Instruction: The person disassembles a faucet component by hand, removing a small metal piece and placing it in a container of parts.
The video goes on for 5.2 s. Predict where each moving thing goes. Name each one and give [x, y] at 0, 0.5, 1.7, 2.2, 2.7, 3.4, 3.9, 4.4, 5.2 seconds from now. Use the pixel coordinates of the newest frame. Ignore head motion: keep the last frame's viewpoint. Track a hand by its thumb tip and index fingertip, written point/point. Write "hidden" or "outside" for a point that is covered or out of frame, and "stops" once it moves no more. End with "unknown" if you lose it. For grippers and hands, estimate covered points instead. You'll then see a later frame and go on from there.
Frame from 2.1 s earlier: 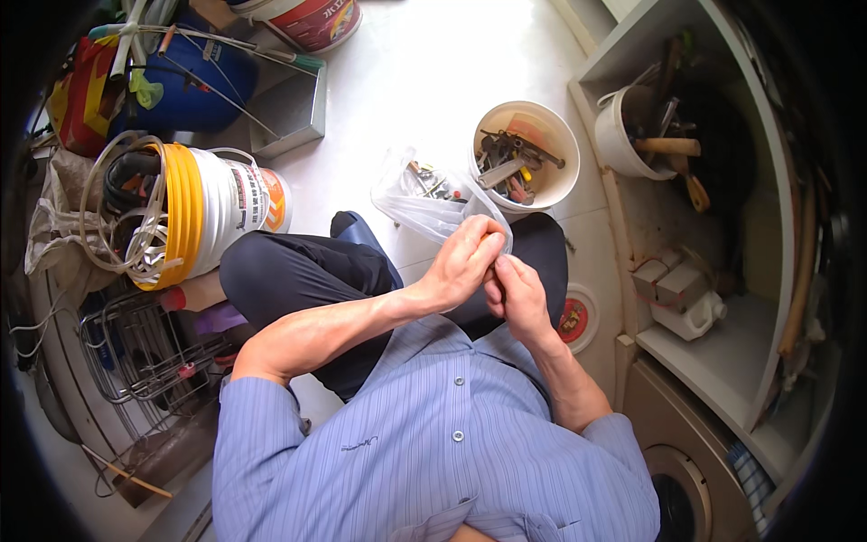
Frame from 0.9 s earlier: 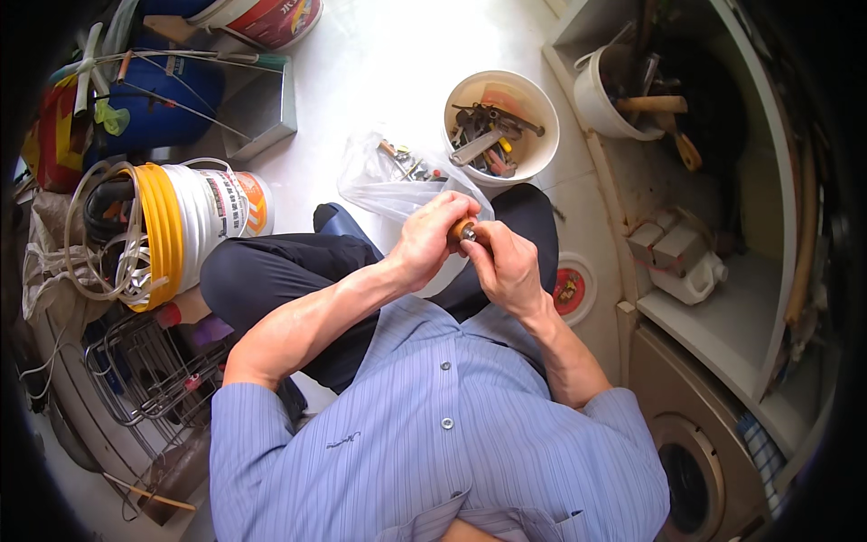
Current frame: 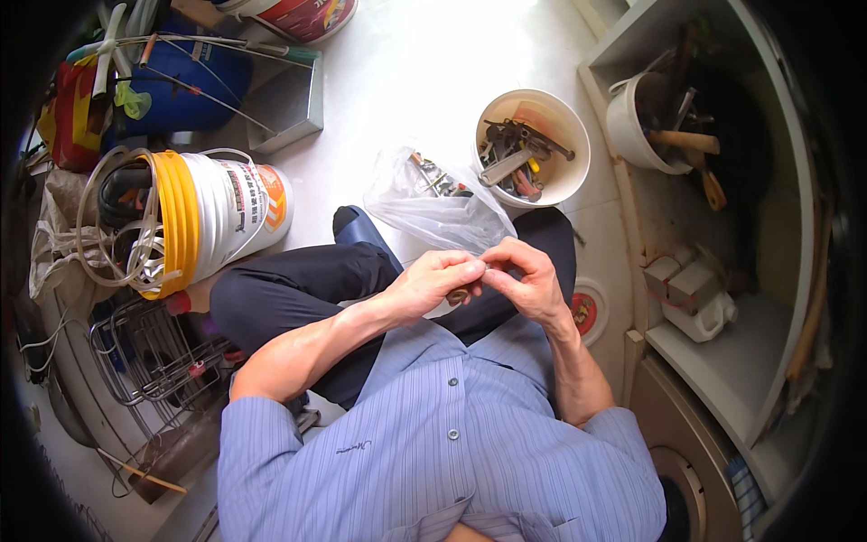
orange-brown wooden knob handle: [458, 294] hidden [352, 188] [350, 187] [349, 184] [350, 190] [352, 185] [362, 214] [440, 221]
small chrome faucet fitting: [476, 239] [421, 227] [369, 174] [367, 170] [366, 168] [365, 173] [381, 168] [382, 177] [479, 217]
clear plastic bag of parts: [431, 201] [413, 207] hidden hidden hidden hidden hidden [408, 165] [408, 165]
left hand: [480, 263]/[483, 285] [419, 235]/[411, 226] [371, 178]/[365, 172] [368, 173]/[361, 169] [368, 171]/[360, 167] [367, 178]/[362, 172] [379, 178]/[387, 171] [376, 181]/[390, 168] [478, 226]/[485, 222]
right hand: [489, 272]/[486, 261] [428, 185]/[424, 179] unknown

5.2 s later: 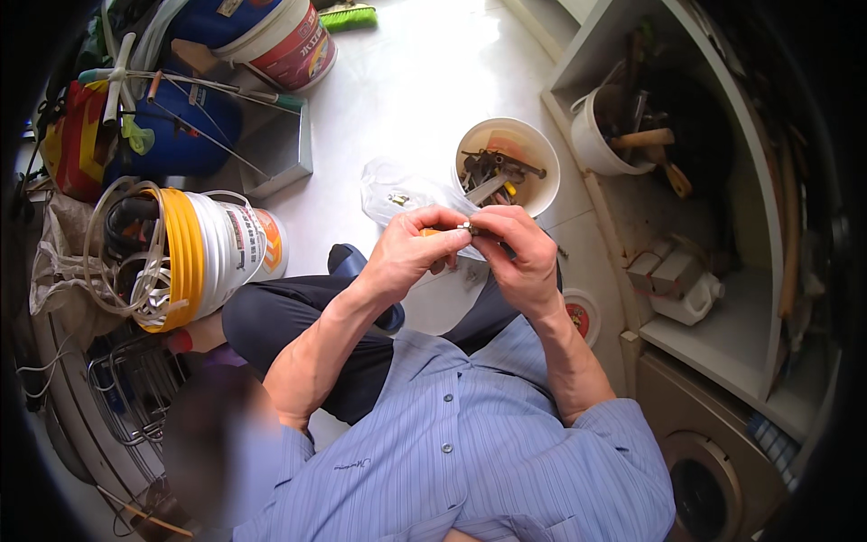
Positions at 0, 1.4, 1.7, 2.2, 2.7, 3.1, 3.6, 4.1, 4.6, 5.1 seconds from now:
orange-brown wooden knob handle: [432, 234] [446, 230] [445, 226] [447, 221] [446, 217] [443, 220] [452, 225] [466, 230] [473, 233] [469, 269]
small chrome faucet fitting: [466, 226] [453, 233] [453, 231] [457, 226] [457, 221] [453, 222] [459, 222] [475, 240] [482, 240] [476, 269]
left hand: [466, 234]/[472, 232] [435, 199]/[453, 206] [435, 198]/[452, 206] [436, 195]/[449, 201] [434, 191]/[450, 198] [433, 195]/[454, 202] [442, 197]/[463, 205] [456, 201]/[475, 214] [467, 202]/[482, 216] [473, 237]/[483, 249]
right hand: [477, 237]/[479, 218] [460, 239]/[461, 223] [456, 236]/[461, 222] [455, 232]/[464, 218] [455, 228]/[465, 215] [452, 236]/[460, 212] [465, 238]/[465, 210] [475, 247]/[473, 227] [483, 246]/[484, 230] [480, 273]/[478, 258]

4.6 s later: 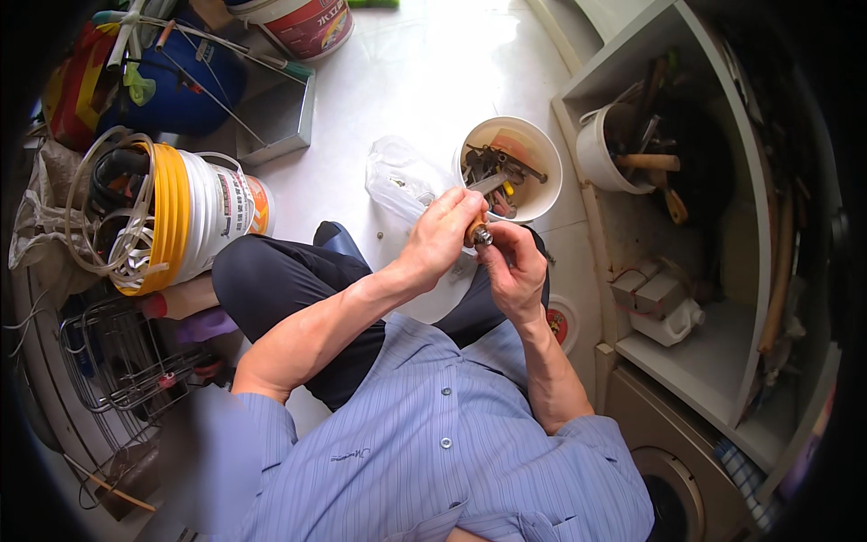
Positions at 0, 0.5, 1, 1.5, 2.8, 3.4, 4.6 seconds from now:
orange-brown wooden knob handle: [474, 229] [463, 264] [471, 256] [481, 242] [533, 246] [532, 242] [502, 237]
small chrome faucet fitting: [482, 237] [470, 265] [479, 255] [497, 249] [490, 237] [493, 237] [530, 259]
left hand: [473, 197]/[485, 213] [472, 233]/[479, 245] [473, 227]/[486, 234] [487, 250]/[492, 228] [488, 242]/[504, 230] [485, 230]/[504, 222] [506, 236]/[513, 227]
right hand: [482, 244]/[486, 227] [474, 270]/[475, 254] [474, 267]/[484, 238] [492, 259]/[495, 240] [562, 242]/[531, 236] [560, 239]/[530, 230] [515, 263]/[513, 228]

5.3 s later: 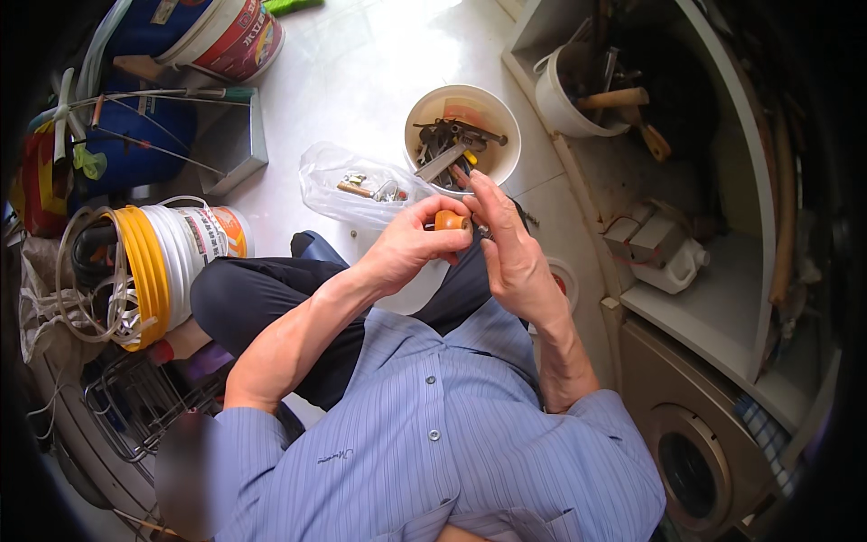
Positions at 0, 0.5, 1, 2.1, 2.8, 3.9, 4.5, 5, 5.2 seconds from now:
small chrome faucet fitting: [478, 238] [470, 240] [478, 238] [474, 228] [475, 223] stops
left hand: [465, 234]/[469, 212] [473, 252]/[471, 247] [467, 242]/[463, 238] [466, 237]/[460, 229] [465, 231]/[468, 216] stops
right hand: [495, 239]/[479, 180] [487, 248]/[457, 190] [480, 255]/[482, 202] [485, 229]/[479, 221] [485, 224]/[480, 216] [484, 224]/[478, 213] [496, 212]/[484, 205] [499, 212]/[482, 210] [493, 217]/[480, 210]

